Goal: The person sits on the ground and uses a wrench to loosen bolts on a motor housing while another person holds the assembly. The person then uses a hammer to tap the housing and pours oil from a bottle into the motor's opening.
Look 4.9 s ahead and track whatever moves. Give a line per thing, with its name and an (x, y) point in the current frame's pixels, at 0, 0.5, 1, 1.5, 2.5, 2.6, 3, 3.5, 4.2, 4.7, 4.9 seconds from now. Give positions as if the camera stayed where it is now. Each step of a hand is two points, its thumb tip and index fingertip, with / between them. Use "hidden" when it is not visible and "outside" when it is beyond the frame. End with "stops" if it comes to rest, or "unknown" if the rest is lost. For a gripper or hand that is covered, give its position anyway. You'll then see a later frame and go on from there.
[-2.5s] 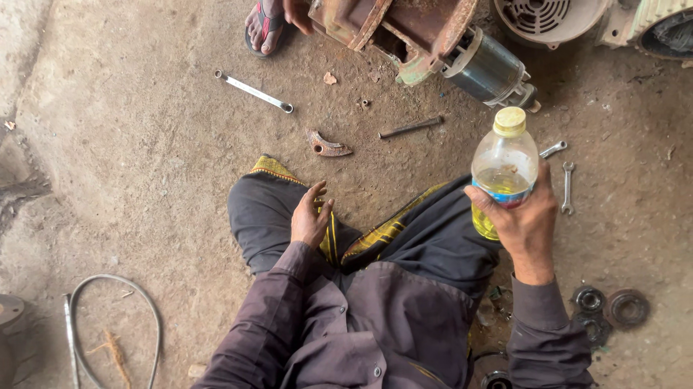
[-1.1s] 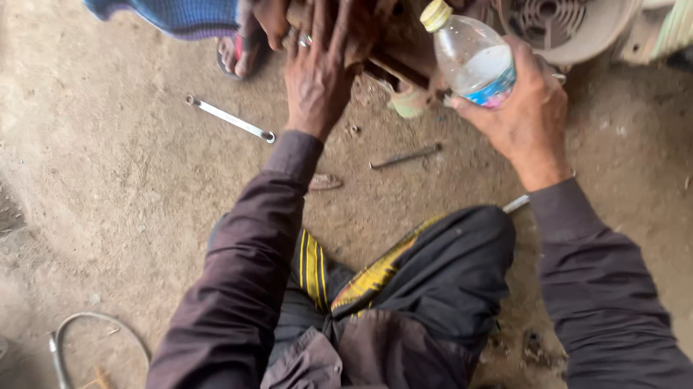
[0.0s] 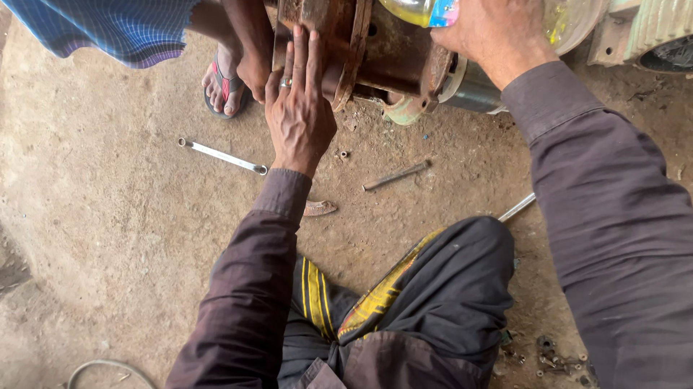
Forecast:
clear plastic oil bottle: (433, 11) (432, 9) (432, 7) (423, 218) (454, 200) (452, 201) (451, 202) (463, 197) (510, 186) (528, 182) (532, 181)
pale yellow bottle cap: hidden hidden hidden (434, 143) (435, 145) (435, 146) (431, 148) (391, 149) (410, 175) (406, 180) (406, 181)
left hand: (300, 92)/(309, 32) (307, 96)/(309, 32) (312, 92)/(307, 25) (433, 133)/(478, 103) (430, 164)/(447, 125) (429, 166)/(450, 130) (436, 179)/(448, 128) (388, 174)/(393, 135) (407, 196)/(412, 157) (406, 202)/(408, 160) (406, 204)/(410, 161)

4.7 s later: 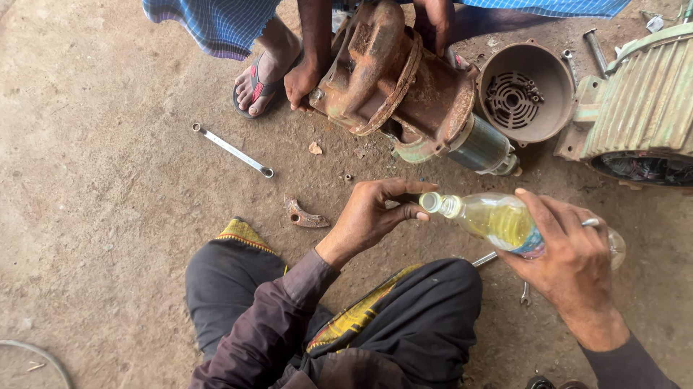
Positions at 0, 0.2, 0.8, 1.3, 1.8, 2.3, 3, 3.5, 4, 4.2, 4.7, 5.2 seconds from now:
clear plastic oil bottle: (518, 227) (521, 226) (525, 227) (530, 227) (533, 226) (531, 225) (494, 213) (513, 232) (534, 230) stops
pale yellow bottle cap: (431, 202) (431, 203) (433, 205) (433, 205) (433, 205) (432, 205) (442, 205) (442, 210) (457, 216) (455, 209) (450, 187) (456, 184)
left hand: (428, 219)/(435, 187) (428, 221)/(437, 188) (430, 222)/(437, 191) (430, 223)/(437, 192) (430, 223)/(438, 192) (429, 223)/(436, 192) (436, 220)/(444, 188) (436, 227)/(444, 195) (454, 234)/(460, 201) (455, 230)/(461, 195) (451, 206)/(455, 171) (449, 196)/(462, 164)
right hand: (496, 253)/(521, 192) (499, 254)/(522, 193) (506, 256)/(526, 195) (508, 254)/(527, 194) (510, 254)/(528, 195) (509, 255)/(527, 194) (480, 224)/(500, 199) (496, 234)/(528, 220) (457, 248)/(474, 223) (455, 227)/(471, 195) (458, 204)/(464, 179) (453, 201)/(465, 172)

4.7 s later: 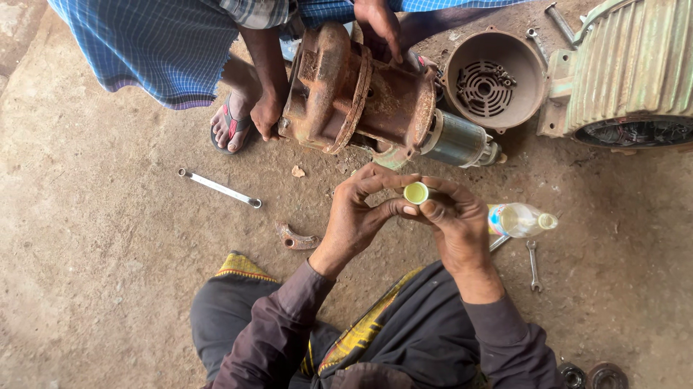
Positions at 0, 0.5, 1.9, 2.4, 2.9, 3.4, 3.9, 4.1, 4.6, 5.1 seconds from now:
pale yellow bottle cap: (416, 193) (419, 191) (383, 62) (379, 60) (378, 60) (383, 56) (382, 94) (374, 107) (373, 103) (371, 97)
left hand: (416, 214)/(415, 178) (413, 204)/(419, 170) (355, 102)/(345, 61) (357, 103)/(345, 63) (352, 100)/(343, 61) (347, 101)/(341, 65) (348, 102)/(339, 66) (349, 100)/(341, 66) (353, 98)/(345, 63) (354, 102)/(344, 66)
right hand: (428, 208)/(430, 182) (422, 206)/(428, 176) (380, 73)/(384, 54) (378, 70)/(379, 52) (377, 70)/(378, 50) (382, 66)/(382, 46) (381, 106)/(382, 87) (376, 118)/(376, 100) (371, 111)/(373, 94) (372, 107)/(372, 89)

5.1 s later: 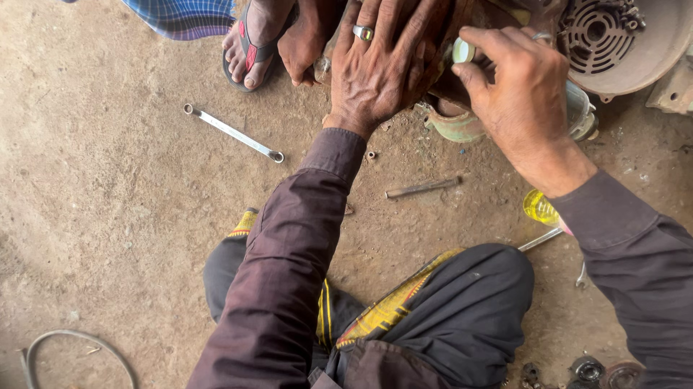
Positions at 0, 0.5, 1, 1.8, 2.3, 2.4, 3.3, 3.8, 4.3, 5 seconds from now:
clear plastic oil bottle: (547, 210) (547, 210) (547, 210) (547, 210) (551, 205) (538, 225) (443, 312) (422, 331) (424, 339) (530, 348)
pale yellow bottle cap: (462, 51) (467, 61) (473, 214) (418, 333) (395, 279) (396, 281) outside outside outside outside
left hand: (429, 50)/outside (418, 46)/outside (409, 214)/(413, 189) (401, 345)/(430, 318) (380, 283)/(401, 267) (383, 289)/(401, 268) outside outside outside outside
right hand: (458, 67)/(467, 38) (473, 67)/(477, 41) (468, 226)/(478, 202) (558, 281)/(613, 282) (557, 237)/(606, 217) (554, 279)/(595, 239) outside outside outside outside

